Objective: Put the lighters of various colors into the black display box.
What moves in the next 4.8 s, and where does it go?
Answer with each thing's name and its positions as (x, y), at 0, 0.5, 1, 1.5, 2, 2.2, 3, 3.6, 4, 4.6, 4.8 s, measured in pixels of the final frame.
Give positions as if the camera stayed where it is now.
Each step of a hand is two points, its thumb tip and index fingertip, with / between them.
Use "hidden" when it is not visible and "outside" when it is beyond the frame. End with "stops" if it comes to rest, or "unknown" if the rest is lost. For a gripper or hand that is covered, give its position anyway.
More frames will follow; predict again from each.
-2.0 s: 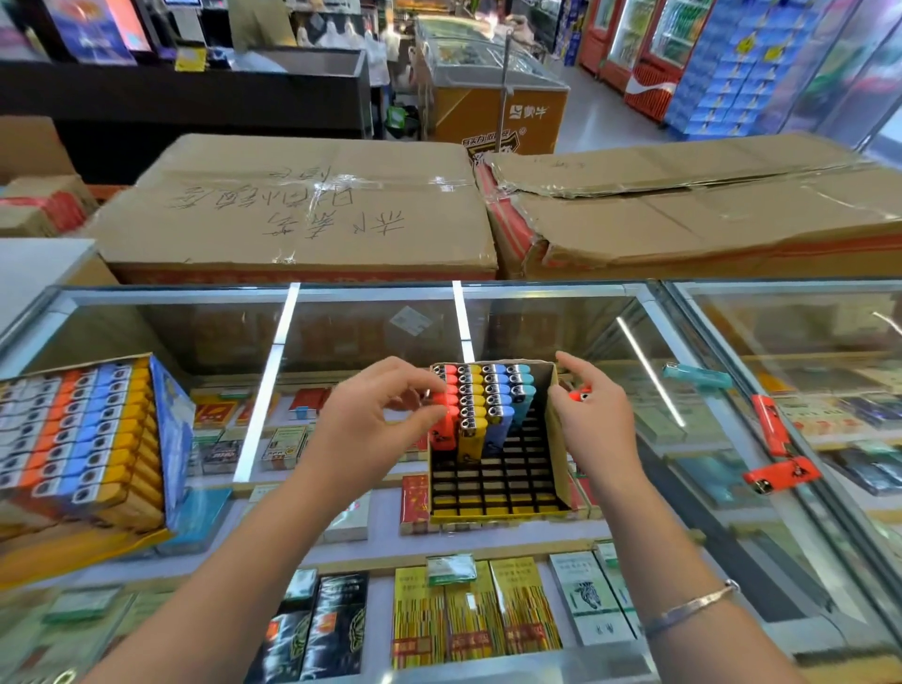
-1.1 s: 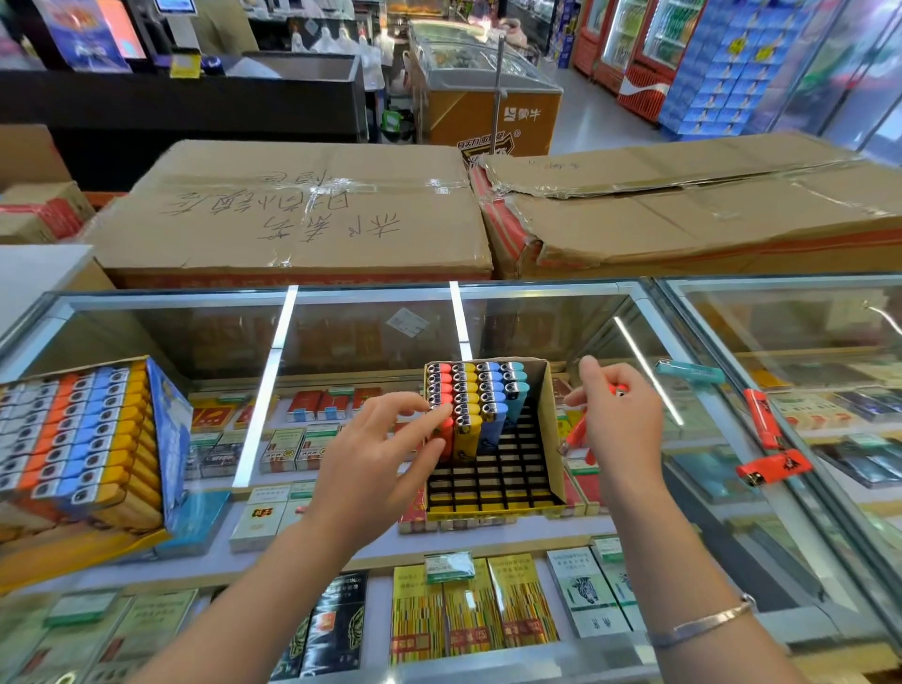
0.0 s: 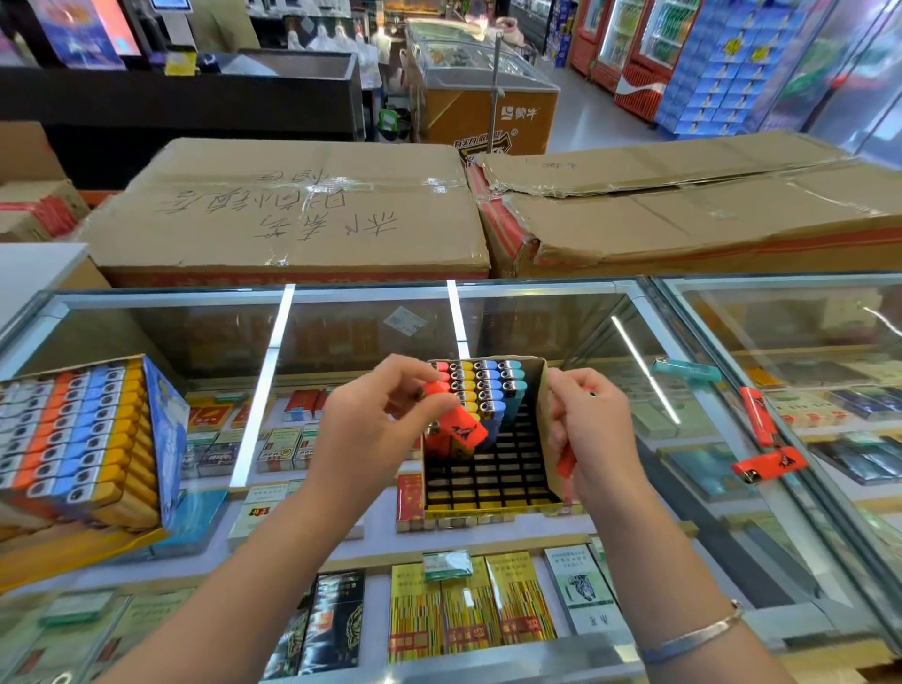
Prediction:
black-grid lighter display box: (493, 440) (489, 439) (492, 440) (491, 445) (491, 445) (491, 445) (490, 440) (489, 440) (490, 441) (494, 440) (510, 430)
red lighter: (457, 417) (441, 450) (440, 444) hidden hidden hidden hidden hidden hidden hidden hidden
red lighter: (567, 460) (569, 403) (567, 401) (569, 414) (516, 422) (507, 406) (443, 440) (441, 456) (441, 456) (453, 450) (453, 450)
left hand: (455, 399)/(444, 378) (456, 438)/(445, 424) (428, 441)/(444, 417) (454, 411)/(459, 361) (534, 464)/(530, 399) (522, 434)/(525, 426) (452, 441)/(468, 391) (442, 454)/(455, 407) (441, 453)/(445, 437) (468, 472)/(435, 373) (486, 458)/(448, 364)
right hand: (548, 373)/(549, 393) (542, 387)/(531, 374) (541, 386)/(537, 375) (573, 376)/(582, 379) (521, 357)/(524, 385) (494, 377)/(511, 388) (529, 386)/(532, 350) (538, 387)/(532, 351) (540, 386)/(533, 350) (540, 401)/(540, 353) (582, 391)/(577, 362)

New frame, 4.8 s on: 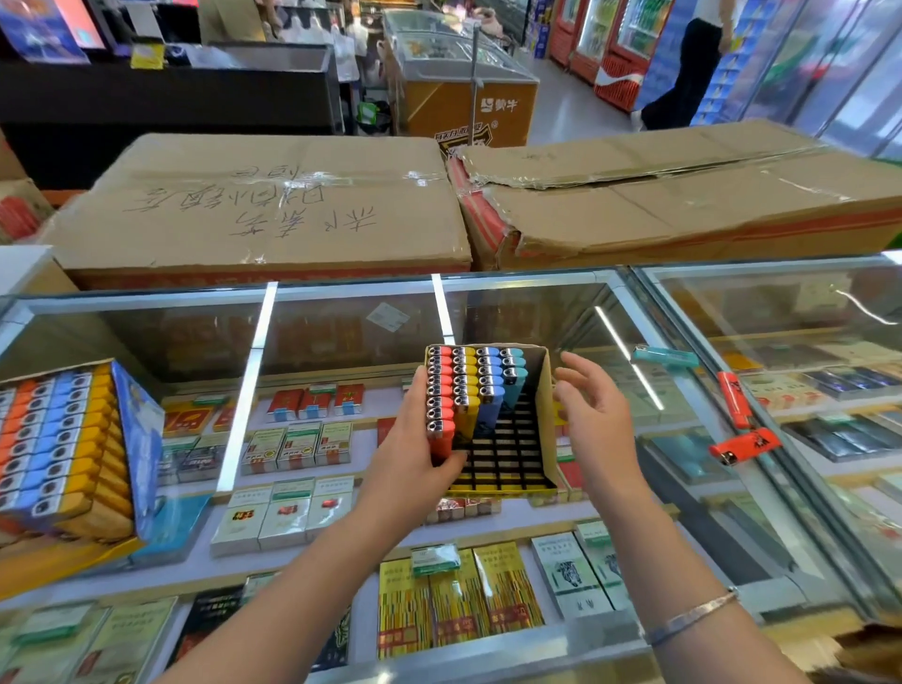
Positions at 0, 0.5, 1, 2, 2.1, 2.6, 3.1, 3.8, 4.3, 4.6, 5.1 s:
black-grid lighter display box: (490, 422) (521, 408) (519, 409) (518, 407) (518, 408) (520, 408) (528, 405) (523, 413) (526, 416) (530, 419) (533, 418)
red lighter: (744, 446) hidden hidden hidden hidden hidden (633, 415) hidden hidden hidden hidden
red lighter: (734, 399) (734, 399) (722, 387) (677, 349) (654, 339) (643, 343) (637, 371) (620, 356) (596, 352) stops
teal lighter: (667, 357) (667, 357) (667, 357) (633, 352) (629, 350) (623, 344) (599, 372) (531, 379) (550, 373) stops
left hand: (468, 451)/(427, 358) (493, 434)/(455, 349) (492, 433)/(454, 350) (493, 436)/(456, 353) (493, 436)/(456, 352) (493, 435)/(456, 350) (504, 398)/(497, 327) (520, 365)/(528, 346) (534, 361)/(553, 334) (542, 361)/(559, 346) (544, 364)/(554, 349)
right hand: (560, 380)/(555, 352) (730, 441)/(738, 437) (729, 422)/(736, 415) (662, 359)/(676, 364) (642, 349)/(651, 355) (621, 375)/(631, 372) (583, 368)/(576, 393) (567, 368)/(579, 377) (565, 375)/(557, 351) stops

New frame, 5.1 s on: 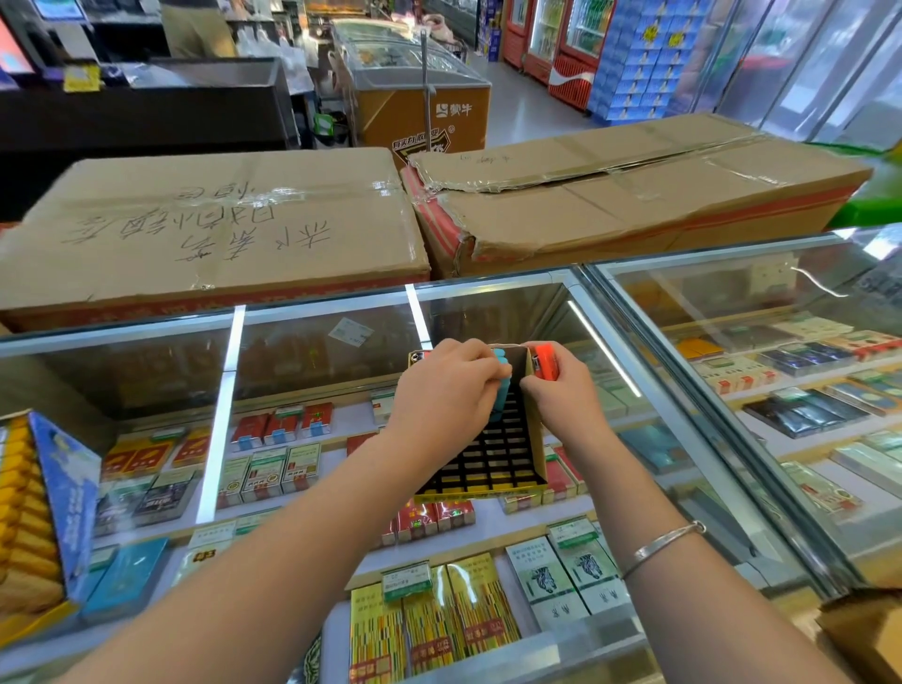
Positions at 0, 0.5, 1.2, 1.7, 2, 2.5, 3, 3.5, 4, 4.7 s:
red lighter: hidden hidden (514, 402) (454, 402) (446, 424) (434, 438) (428, 453) stops
red lighter: (545, 361) (551, 363) (538, 383) (571, 352) (552, 361) (541, 374) stops
left hand: (497, 374)/(507, 358) (499, 391)/(511, 360) (489, 372)/(505, 342) (454, 371)/(468, 355) (446, 395)/(457, 392) (431, 422)/(453, 401) (434, 445)/(451, 424) (437, 444)/(447, 428) (434, 439)/(440, 425) (428, 453)/(435, 438)
right hand: (522, 381)/(513, 356) (521, 375)/(524, 360) (503, 388)/(484, 395) (532, 353)/(525, 362) (528, 364)/(521, 367) (523, 375)/(515, 371) stops

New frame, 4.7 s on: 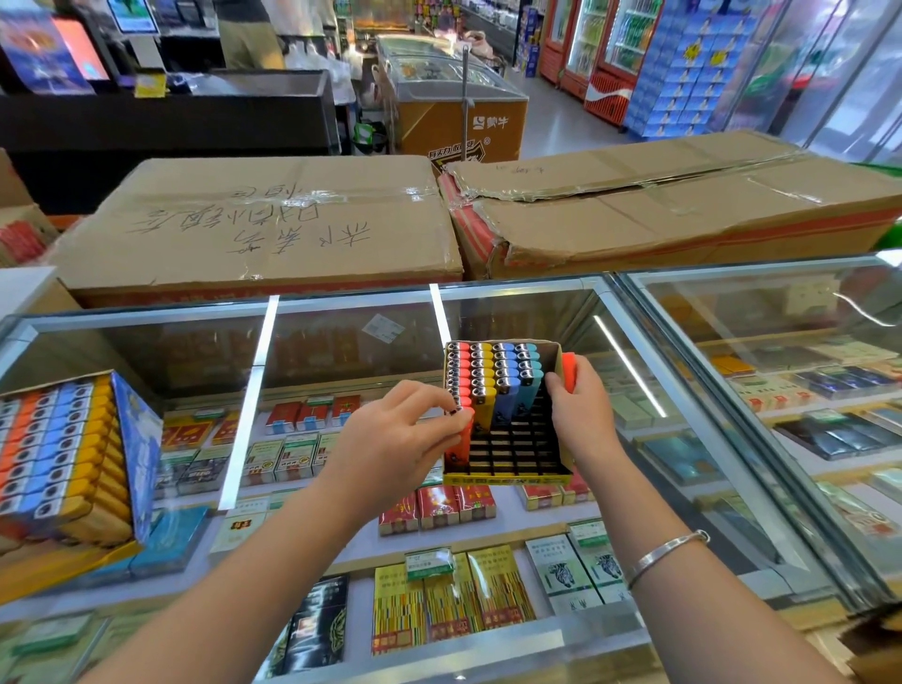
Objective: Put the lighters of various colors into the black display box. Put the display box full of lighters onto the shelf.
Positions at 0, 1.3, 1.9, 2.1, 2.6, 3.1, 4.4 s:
black-grid lighter display box: (506, 412) (507, 432) (505, 411) (505, 412) (505, 412) (506, 413) (718, 409)
red lighter: (569, 372) (492, 395) (456, 436) (463, 446) (462, 449) (460, 452) hidden
left hand: (462, 432)/(468, 421) (495, 414)/(497, 350) (460, 439)/(465, 418) (467, 449)/(468, 432) (467, 447)/(462, 435) (440, 391)/(449, 369) (688, 385)/(663, 351)
right hand: (550, 367)/(545, 362) (489, 410)/(505, 375) (535, 407)/(548, 351) (535, 410)/(547, 352) (543, 411)/(547, 353) (551, 394)/(564, 351) (756, 436)/(740, 390)

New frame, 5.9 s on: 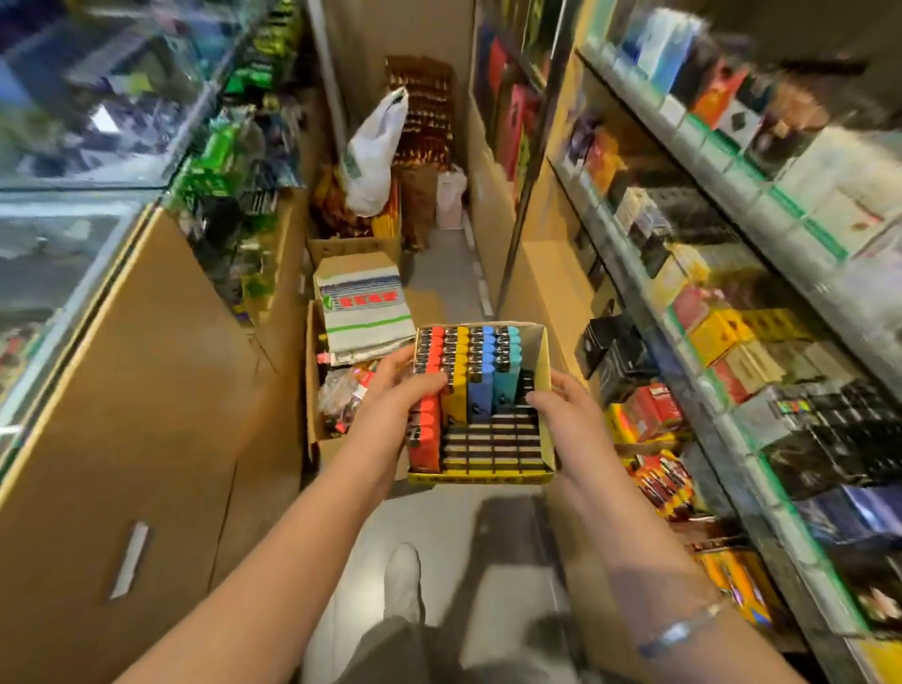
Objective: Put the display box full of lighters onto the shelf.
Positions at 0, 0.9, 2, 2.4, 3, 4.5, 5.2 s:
black-grid lighter display box: (481, 402) (514, 226) (554, 243) (558, 241) (546, 202) hidden hidden
left hand: (442, 372)/(428, 345) (505, 202)/(494, 202) (532, 255)/(539, 246) (537, 254)/(544, 245) (481, 243)/(492, 238) outside outside
right hand: (526, 390)/(527, 369) (536, 232)/(541, 226) (572, 258)/(578, 261) (565, 260)/(578, 261) (514, 242)/(508, 237) outside outside

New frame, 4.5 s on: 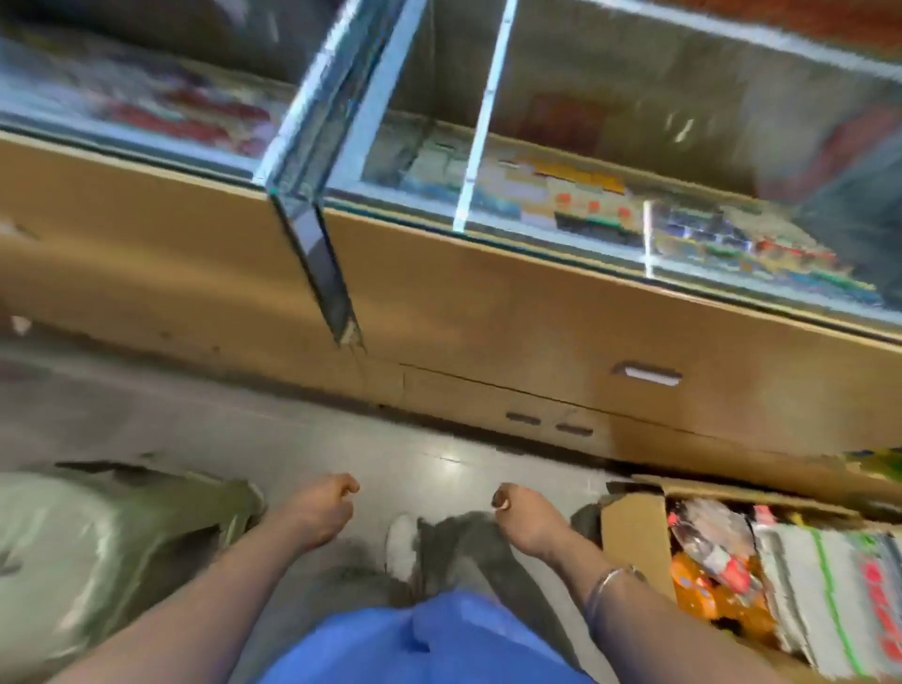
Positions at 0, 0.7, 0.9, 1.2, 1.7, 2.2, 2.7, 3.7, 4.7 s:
yellow and blue box full of lighters: hidden outside outside outside outside outside outside outside (497, 560)
left hand: (345, 498)/(356, 479) (106, 468)/(116, 457) (12, 403)/(17, 388) outside outside outside outside outside (508, 476)/(606, 509)
right hand: (502, 510)/(494, 504) (209, 372)/(211, 382) (93, 323)/(96, 337) outside outside outside outside outside outside

